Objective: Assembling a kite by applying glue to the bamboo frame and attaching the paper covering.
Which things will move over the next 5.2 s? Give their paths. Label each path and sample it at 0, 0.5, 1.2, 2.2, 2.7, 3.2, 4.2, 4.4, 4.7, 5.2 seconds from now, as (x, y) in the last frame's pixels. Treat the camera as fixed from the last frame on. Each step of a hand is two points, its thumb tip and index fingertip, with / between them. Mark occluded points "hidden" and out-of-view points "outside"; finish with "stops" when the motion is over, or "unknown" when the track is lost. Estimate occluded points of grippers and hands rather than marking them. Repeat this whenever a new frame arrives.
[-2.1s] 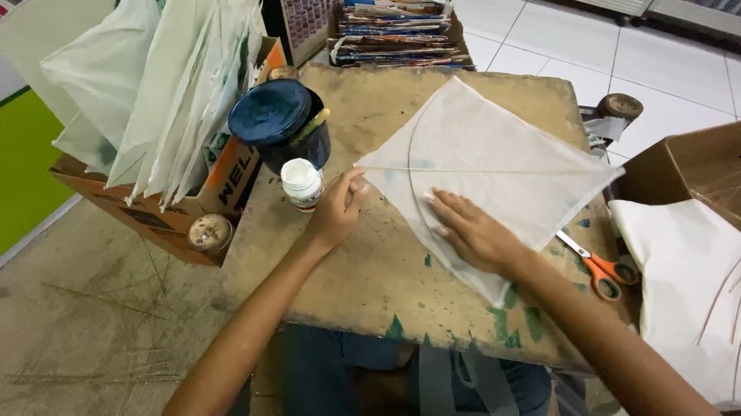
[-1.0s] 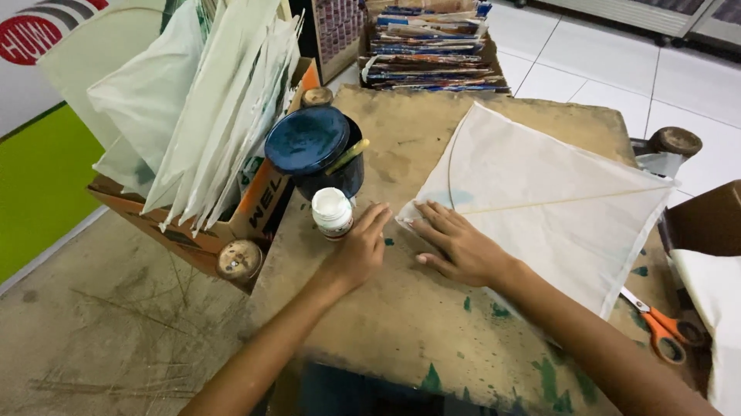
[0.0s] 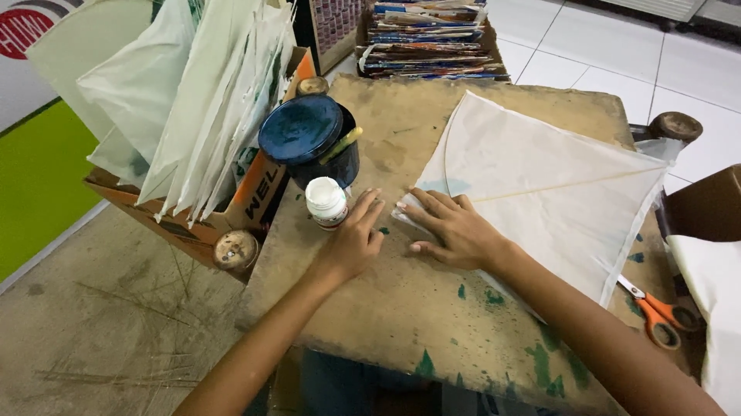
left hand: (373, 230)/(383, 200) (383, 238)/(396, 213) (389, 233)/(395, 199) (387, 234)/(395, 211) (387, 232)/(396, 210) (388, 234)/(396, 213) (398, 237)/(411, 202) (394, 236)/(410, 197) (396, 240)/(416, 201) (393, 237)/(410, 196)
right hand: (409, 248)/(398, 206) (412, 251)/(404, 219) (421, 252)/(411, 209) (453, 279)/(446, 243) (421, 265)/(416, 219) (452, 296)/(448, 251) (417, 248)/(415, 221) (426, 226)/(424, 206) (431, 270)/(423, 232) (418, 272)/(413, 229)

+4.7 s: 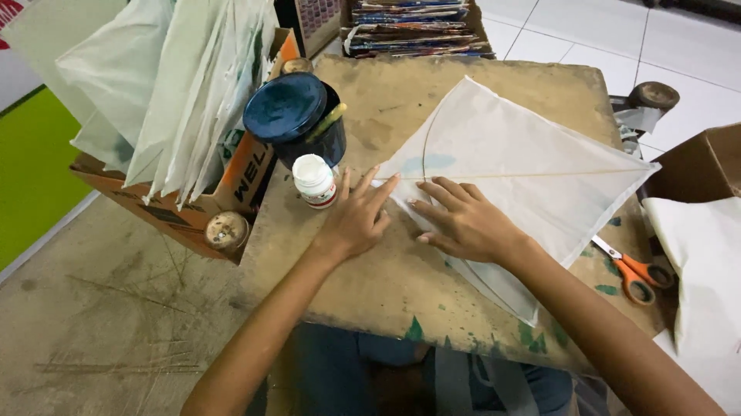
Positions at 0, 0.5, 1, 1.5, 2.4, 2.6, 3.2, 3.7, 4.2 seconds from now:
small white glue jar: (315, 180) (315, 180) (315, 180) (315, 180) (315, 180) (315, 180) (315, 180) (307, 179) (337, 205)
left hand: (383, 214)/(401, 175) (380, 211)/(396, 171) (382, 212)/(399, 172) (383, 212)/(394, 173) (385, 210)/(397, 174) (385, 203)/(392, 167) (371, 201)/(381, 180) (278, 192)/(290, 185) (316, 185)/(337, 183)
right hand: (417, 240)/(409, 205) (406, 244)/(400, 204) (410, 246)/(408, 207) (416, 271)/(418, 226) (453, 283)/(457, 234) (449, 282)/(458, 230) (406, 247)/(404, 191) (310, 215)/(302, 175) (346, 250)/(336, 216)

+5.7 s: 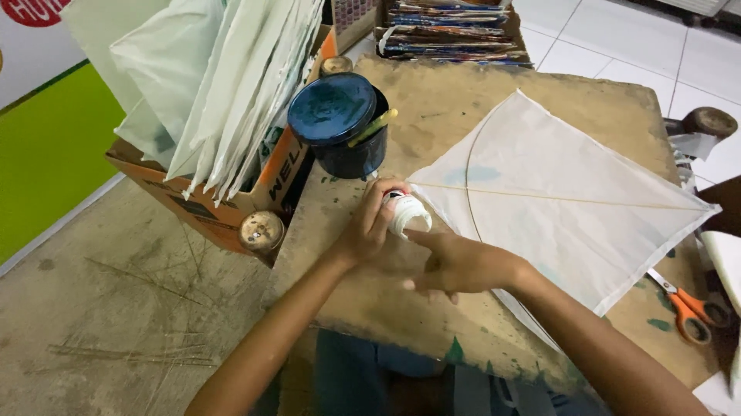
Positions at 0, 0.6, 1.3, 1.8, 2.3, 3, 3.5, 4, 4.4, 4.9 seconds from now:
small white glue jar: (406, 215) (410, 205) (418, 194) (426, 192) (445, 203) (440, 208) (441, 208) (406, 188) stops
left hand: (391, 200)/(405, 189) (390, 188)/(407, 183) (400, 182)/(415, 165) (407, 183)/(416, 167) (435, 179)/(449, 156) (444, 173)/(453, 181) (442, 171)/(451, 177) (360, 152)/(370, 134) (444, 204)/(442, 195) (425, 193)/(419, 165)
right hand: (414, 286)/(400, 235) (446, 257)/(424, 207) (429, 247)/(419, 209) (415, 244)/(408, 202) (453, 258)/(443, 215) (462, 259)/(448, 215) (464, 268)/(452, 227) (516, 222)/(477, 207) (513, 290)/(499, 260) (517, 287)/(513, 248)

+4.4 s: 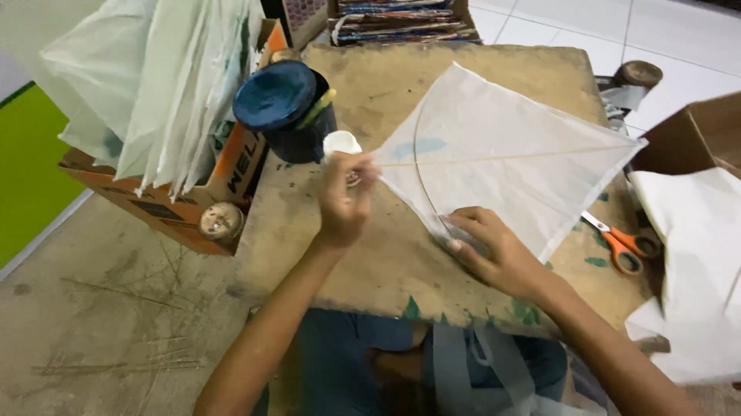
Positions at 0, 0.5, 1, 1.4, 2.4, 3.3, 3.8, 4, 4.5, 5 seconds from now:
white paper kite with bamboo frame: (496, 158) (492, 157) (508, 155) (511, 156) (509, 157) (499, 140) stops
left hand: (376, 169)/(374, 161) (365, 165)/(356, 139) (431, 202)/(452, 193) (433, 210)/(454, 195) (431, 215)/(460, 180) (421, 187)/(439, 162) (414, 187)/(444, 168) (414, 192)/(441, 171) (416, 197)/(438, 170) (420, 198)/(441, 170)
right hand: (454, 244)/(441, 220) (461, 243)/(454, 208) (523, 204)/(507, 181) (512, 193)/(495, 182) (474, 305)/(470, 246) (465, 251)/(466, 208) (465, 221)/(443, 200) (468, 232)/(445, 212) (496, 274)/(471, 249) (488, 268)/(468, 231)

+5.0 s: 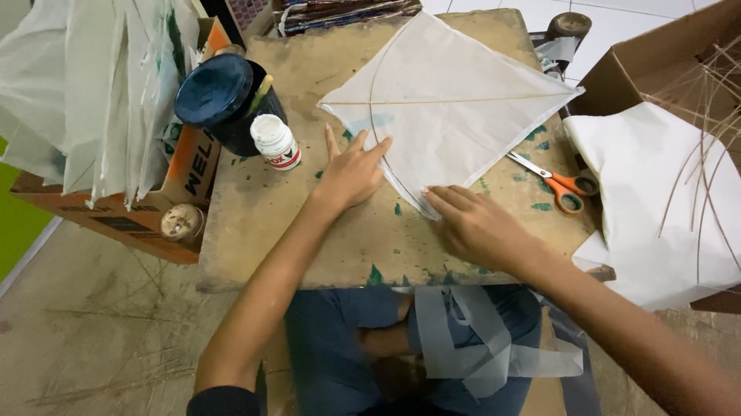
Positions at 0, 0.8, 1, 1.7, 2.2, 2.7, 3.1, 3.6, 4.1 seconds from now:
white paper kite with bamboo frame: (443, 102) (432, 85) stops
left hand: (373, 170)/(391, 141) (432, 188)/(437, 169) (453, 186)/(458, 168) (456, 169)/(464, 162) (447, 162)/(466, 136) (461, 168)/(461, 144) (462, 177)/(468, 140) (454, 169)/(461, 135) (437, 151)/(448, 123)
right hand: (441, 225)/(418, 193) (477, 199)/(476, 169) (491, 192)/(489, 159) (486, 185)/(487, 160) (486, 180)/(491, 142) (472, 173)/(488, 134) (477, 175)/(496, 136) (470, 173)/(493, 133) (482, 171)/(495, 136)

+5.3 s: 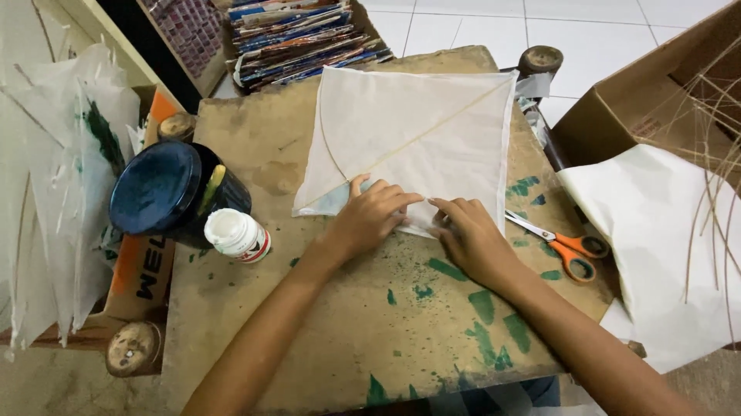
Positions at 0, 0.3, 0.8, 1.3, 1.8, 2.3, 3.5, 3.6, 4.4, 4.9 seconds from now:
white paper kite with bamboo frame: (405, 144) (406, 146) (406, 147) (409, 146) (399, 170) stops
left hand: (409, 218)/(421, 197) (417, 229)/(420, 201) (413, 221)/(417, 193) (364, 223)/(374, 207) (379, 249)/(398, 236) (368, 257)/(381, 236) (324, 242)/(337, 225) (321, 245)/(333, 230) (328, 271)/(347, 239) (389, 249)/(386, 216)
right hand: (438, 234)/(431, 204) (432, 237)/(431, 204) (435, 233)/(431, 203) (436, 243)/(432, 214) (428, 253)/(423, 222) (420, 250)/(418, 220) (422, 249)/(423, 213) (422, 249)/(423, 213) (409, 249)/(402, 221) (405, 249)/(410, 209)

